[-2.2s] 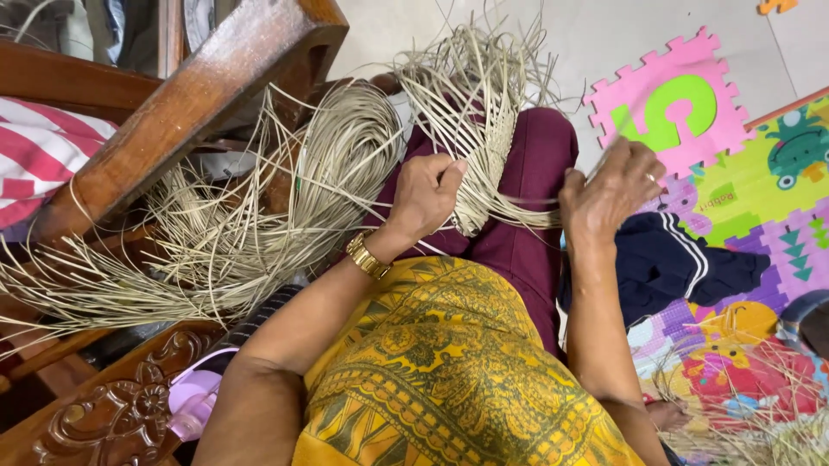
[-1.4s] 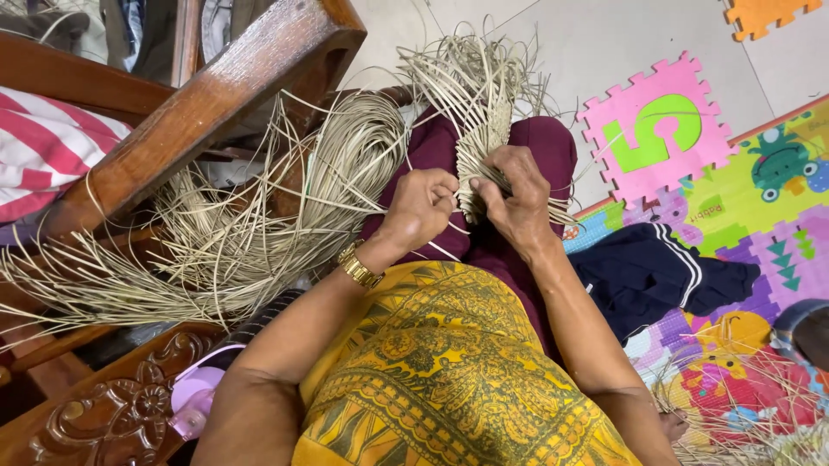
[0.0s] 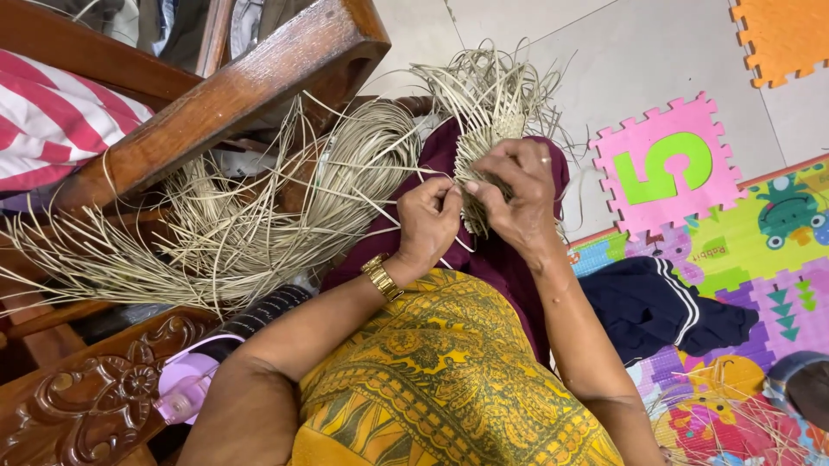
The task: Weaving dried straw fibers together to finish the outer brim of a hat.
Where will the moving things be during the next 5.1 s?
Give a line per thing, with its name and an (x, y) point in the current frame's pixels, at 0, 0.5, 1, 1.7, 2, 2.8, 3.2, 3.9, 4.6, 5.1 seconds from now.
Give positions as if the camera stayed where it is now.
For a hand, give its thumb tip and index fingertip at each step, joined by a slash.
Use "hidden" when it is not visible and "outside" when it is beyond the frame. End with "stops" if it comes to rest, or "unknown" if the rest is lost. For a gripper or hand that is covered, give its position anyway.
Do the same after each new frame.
partly woven straw hat: (486, 155) (484, 157) (490, 165) (507, 145) (473, 173) (444, 183) (447, 163) (490, 117) outside outside
left hand: (457, 191)/(463, 187) (451, 192)/(462, 196) (458, 194)/(464, 203) (485, 134)/(475, 144) (414, 187)/(416, 169) (372, 174)/(374, 160) (386, 146)/(388, 144) (446, 78)/(441, 70) outside unknown
right hand: (465, 180)/(475, 169) (468, 202)/(475, 202) (604, 219)/(599, 238) (495, 186)/(514, 170) (446, 260)/(463, 226) (517, 191)/(506, 200) (499, 172)/(503, 173) (610, 123)/(596, 121) (585, 43)/(620, 20) outside

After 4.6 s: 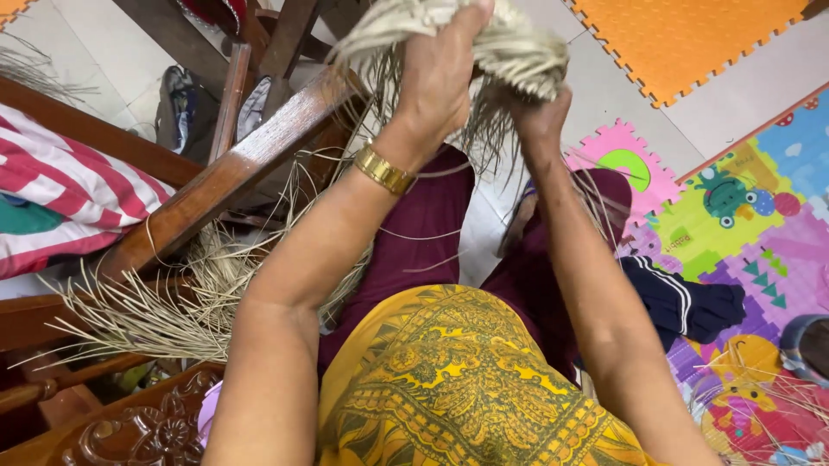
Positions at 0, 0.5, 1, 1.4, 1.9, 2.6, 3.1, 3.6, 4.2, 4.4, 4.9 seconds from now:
partly woven straw hat: (479, 45) outside (496, 3) (470, 185) (477, 210) (462, 199) (463, 199) (471, 200) (482, 209) (481, 208) (488, 199)
right hand: (501, 81)/(519, 62) (532, 16)/outside outside (565, 201)/(572, 178) (482, 224)/(484, 218) (469, 205)/(463, 194) (466, 204)/(459, 192) (472, 206)/(469, 199) (478, 201)/(479, 185) (470, 207)/(474, 195) (340, 313)/(334, 316)

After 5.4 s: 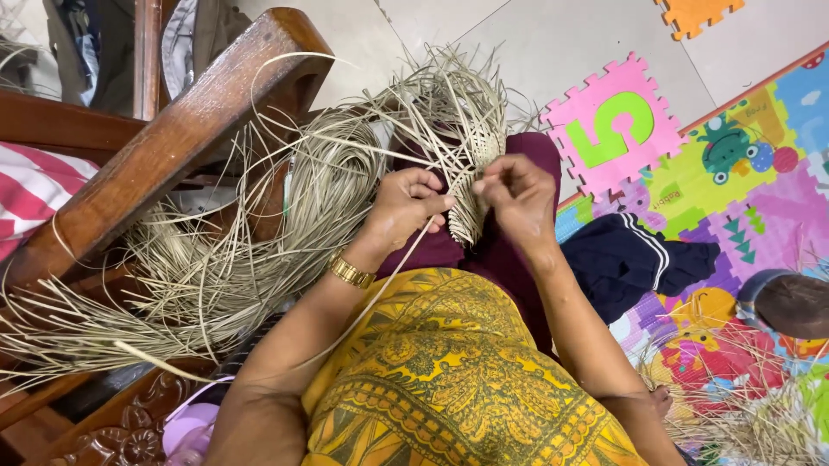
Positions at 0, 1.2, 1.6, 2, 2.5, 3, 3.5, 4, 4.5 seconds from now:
left hand: (450, 198)/(438, 185) (456, 184)/(463, 191) (460, 182)/(463, 195) (454, 178)/(458, 189) (461, 183)/(470, 185) (465, 180)/(471, 183) (466, 187)/(465, 207) (472, 180)/(473, 182) (468, 179)/(458, 188)
right hand: (470, 189)/(479, 180) (462, 168)/(462, 162) (502, 136)/(505, 131) (472, 181)/(466, 166) (493, 169)/(502, 136) (485, 162)/(484, 169) (493, 195)/(490, 198) (485, 157)/(485, 150) (460, 235)/(445, 239)

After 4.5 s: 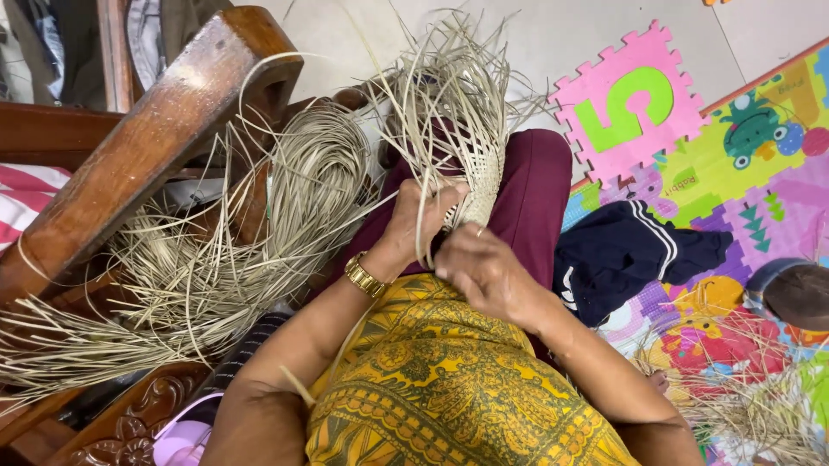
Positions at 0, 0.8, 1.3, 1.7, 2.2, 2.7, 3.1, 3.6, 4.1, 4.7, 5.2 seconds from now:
left hand: (460, 192)/(450, 198) (457, 196)/(450, 219) (472, 196)/(472, 220) (474, 204)/(453, 221) (460, 192)/(459, 212) (488, 180)/(486, 189) (455, 200)/(460, 192) (452, 200)/(455, 208) (453, 192)/(453, 206) (450, 199)/(453, 212) (443, 214)/(415, 183)
right hand: (449, 258)/(433, 261) (502, 214)/(492, 219) (480, 169)/(479, 182) (568, 195)/(559, 170) (504, 193)/(503, 198) (568, 244)/(562, 219) (687, 171)/(692, 173) (483, 225)/(472, 225) (557, 215)/(547, 200) (472, 196)/(470, 204) (265, 323)/(272, 338)

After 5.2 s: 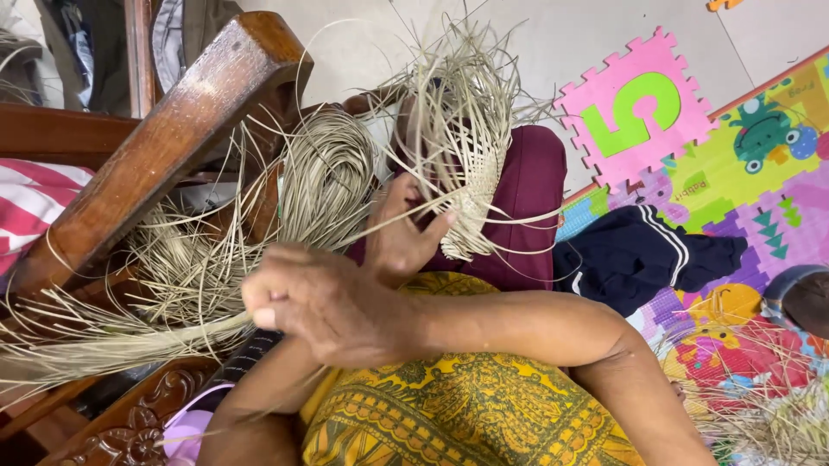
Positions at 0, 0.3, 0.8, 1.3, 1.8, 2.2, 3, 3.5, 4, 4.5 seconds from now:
partly woven straw hat: (475, 179) (471, 178) (473, 181) (466, 187) (473, 178) (475, 164) (484, 171) (484, 172) (568, 158) (506, 170)
left hand: (448, 210)/(421, 179) (474, 241)/(468, 237) (449, 193)/(443, 192) (441, 198)/(452, 206) (449, 198)/(453, 207) (452, 191)/(460, 197) (453, 188)/(460, 196) (461, 195)/(466, 192) (537, 168)/(545, 168) (473, 190)/(477, 198)
right hand: (269, 309)/(277, 323) (283, 317)/(265, 328) (507, 204)/(509, 202) (527, 161)/(507, 162) (461, 195)/(461, 188) (477, 195)/(466, 197) (466, 187)/(465, 182) (496, 184)/(483, 183) (557, 165)/(559, 160) (494, 183)/(486, 181)

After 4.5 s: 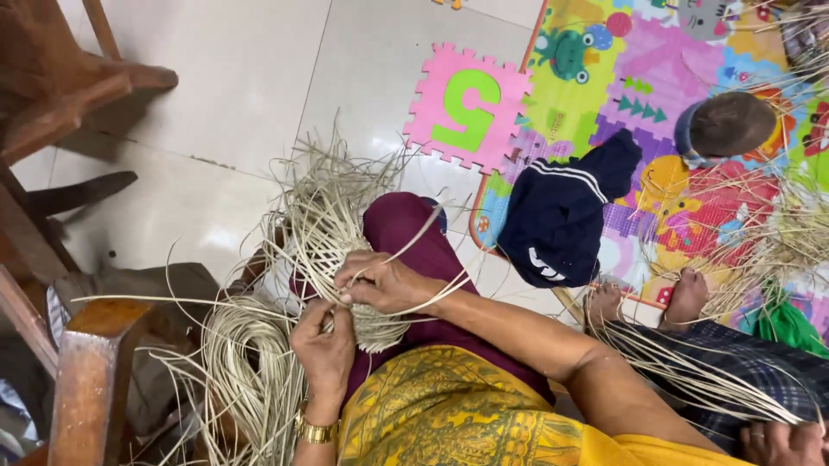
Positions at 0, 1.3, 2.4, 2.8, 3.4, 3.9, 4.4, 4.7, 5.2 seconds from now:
partly woven straw hat: (352, 274) (344, 277) (329, 285) (339, 276) (337, 276) (329, 288) (322, 291) (318, 294) (316, 297)
left hand: (344, 306)/(349, 311) (339, 298)/(344, 293) (339, 293)/(334, 289) (335, 286)/(322, 275) (297, 297)/(284, 289) (321, 328)/(313, 330) (326, 334)/(321, 335) (311, 316)/(319, 316) (321, 314)/(316, 305)
right hand: (348, 294)/(343, 295) (330, 313)/(332, 315) (488, 287)/(488, 297) (351, 289)/(337, 272) (470, 291)/(478, 282) (388, 287)/(389, 279) (307, 310)/(314, 309) (305, 300)/(306, 304) (304, 294)/(302, 300)

